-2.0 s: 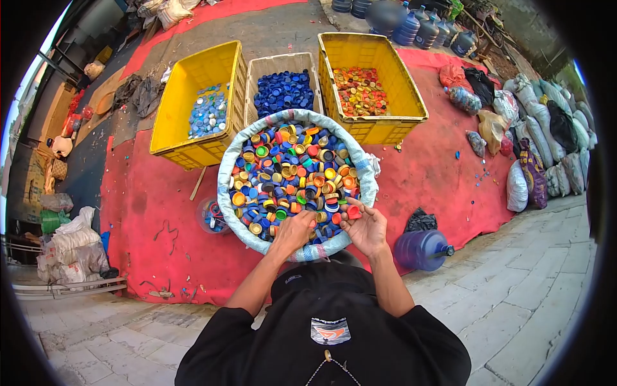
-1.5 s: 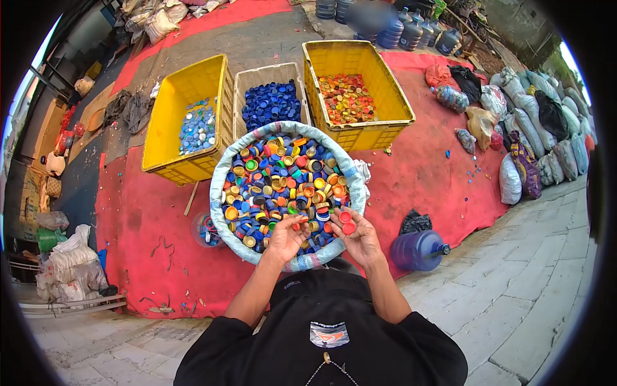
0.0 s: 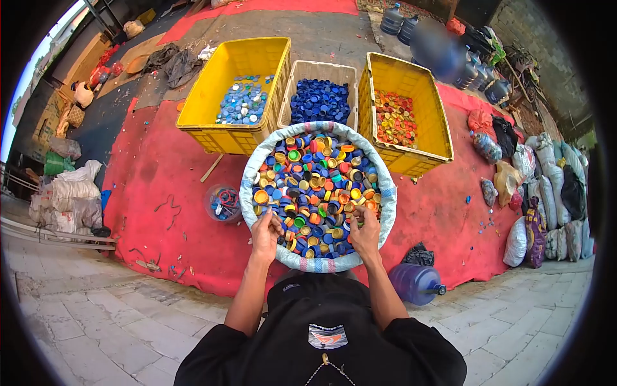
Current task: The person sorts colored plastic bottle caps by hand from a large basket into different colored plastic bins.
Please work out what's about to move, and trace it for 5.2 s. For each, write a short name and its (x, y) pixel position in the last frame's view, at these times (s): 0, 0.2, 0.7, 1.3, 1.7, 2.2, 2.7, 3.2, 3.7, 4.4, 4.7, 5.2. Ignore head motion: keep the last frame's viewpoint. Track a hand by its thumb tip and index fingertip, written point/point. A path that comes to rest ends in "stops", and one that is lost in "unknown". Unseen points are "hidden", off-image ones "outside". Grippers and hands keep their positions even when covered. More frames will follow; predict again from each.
black bottle caps: hidden hidden hidden (311, 187) (350, 229) (347, 218) (333, 208) (333, 207) (370, 233) (365, 242) (360, 242) (352, 246)
black bottle caps: hidden hidden hidden hidden hidden hidden hidden hidden (324, 220) (303, 202) (289, 204) (305, 173)
left hand: (268, 209)/(274, 222) (270, 217)/(275, 225) (273, 223)/(273, 225) (287, 224)/(279, 220) (298, 218)/(283, 210) (298, 217)/(289, 207) (263, 215)/(272, 217) (303, 222)/(300, 221) (324, 224)/(321, 211) (301, 203)/(305, 196) (291, 186)/(291, 189) (309, 179)/(302, 156)
right hand: (355, 218)/(358, 208) (331, 217)/(333, 209) (282, 193)/(302, 186) (309, 188)/(312, 184) (365, 215)/(355, 212) (343, 219)/(347, 213) (344, 215)/(334, 198) (340, 211)/(332, 199) (382, 218)/(372, 216) (372, 227)/(365, 223) (363, 231)/(359, 222) (358, 234)/(353, 225)

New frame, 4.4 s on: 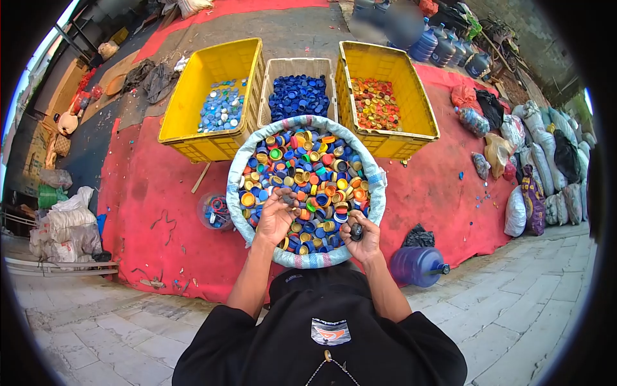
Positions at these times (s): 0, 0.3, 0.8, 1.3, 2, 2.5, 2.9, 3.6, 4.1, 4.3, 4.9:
black bottle caps: (357, 232) (351, 232) (344, 237) (330, 228) (361, 221) hidden hidden hidden hidden hidden hidden
black bottle caps: (287, 200) (274, 204) (287, 170) (287, 180) (341, 197) hidden hidden hidden hidden hidden hidden
dark blue bottle caps: hidden hidden hidden hidden hidden hidden hidden hidden hidden (329, 185) (336, 225)
left hand: (286, 201)/(288, 193) (275, 185)/(275, 188) (292, 176)/(282, 153) (293, 162)/(295, 168) (339, 197)/(348, 188) (355, 97)/(363, 102) (274, 182)/(282, 184) (267, 228)/(269, 227) (267, 221)/(268, 221) (273, 199)/(271, 198) (294, 171)/(300, 155)
right hand: (361, 215)/(354, 213) (352, 221)/(348, 212) (348, 224)/(342, 216) (332, 234)/(334, 219) (358, 232)/(362, 213) (407, 136)/(411, 127) (365, 212)/(371, 200) (312, 175)/(312, 159) (309, 172)/(314, 157) (333, 185)/(326, 176) (343, 220)/(336, 214)

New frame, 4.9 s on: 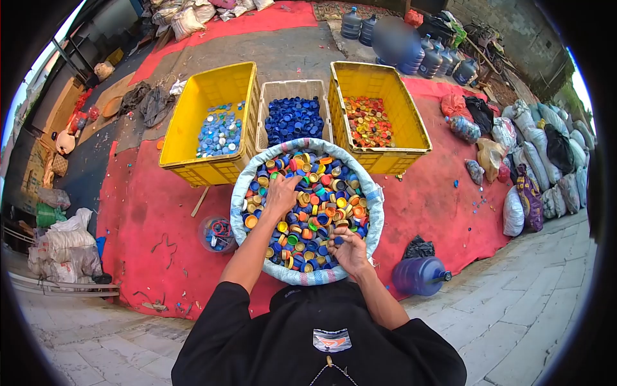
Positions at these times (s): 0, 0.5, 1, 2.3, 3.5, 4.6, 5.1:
dark blue bottle caps: (338, 241) (332, 241) (304, 211) (338, 242) (309, 145) hidden hidden
dark blue bottle caps: hidden (292, 187) (252, 230) hidden (278, 138) hidden hidden
left hand: (295, 192)/(300, 177) (294, 189)/(293, 179) (240, 219)/(246, 219) (298, 221)/(287, 210) (270, 134)/(278, 130) (253, 241)/(252, 239) (263, 227)/(248, 222)
right hand: (344, 237)/(337, 231) (336, 234)/(332, 232) (296, 213)/(301, 205) (345, 236)/(334, 227) (312, 149)/(309, 148) (318, 234)/(316, 223) (337, 208)/(338, 197)

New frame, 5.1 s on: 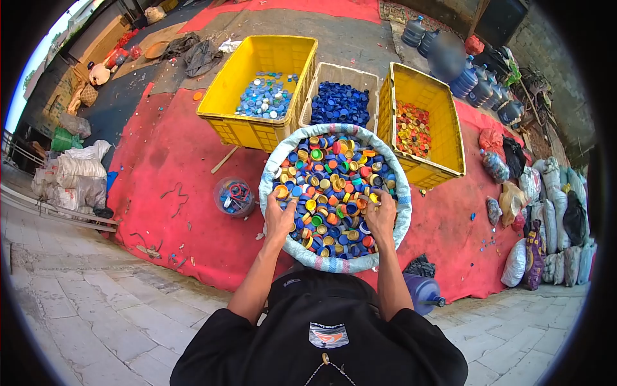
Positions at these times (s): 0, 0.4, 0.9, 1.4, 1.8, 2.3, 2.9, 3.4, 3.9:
left hand: (294, 200)/(279, 191) (307, 194)/(278, 187) (333, 191)/(321, 182) (327, 141)/(314, 137) (320, 137)/(313, 127) (321, 127)/(312, 128) (328, 131)/(322, 125) (333, 132)/(316, 131) (333, 128)/(319, 130)
right hand: (372, 201)/(375, 192) (376, 176)/(383, 169) (343, 182)/(353, 170) (360, 139)/(365, 136) (363, 136)/(367, 132) (358, 127)/(362, 126) (346, 129)/(358, 136) (342, 129)/(351, 134) (332, 130)/(345, 131)

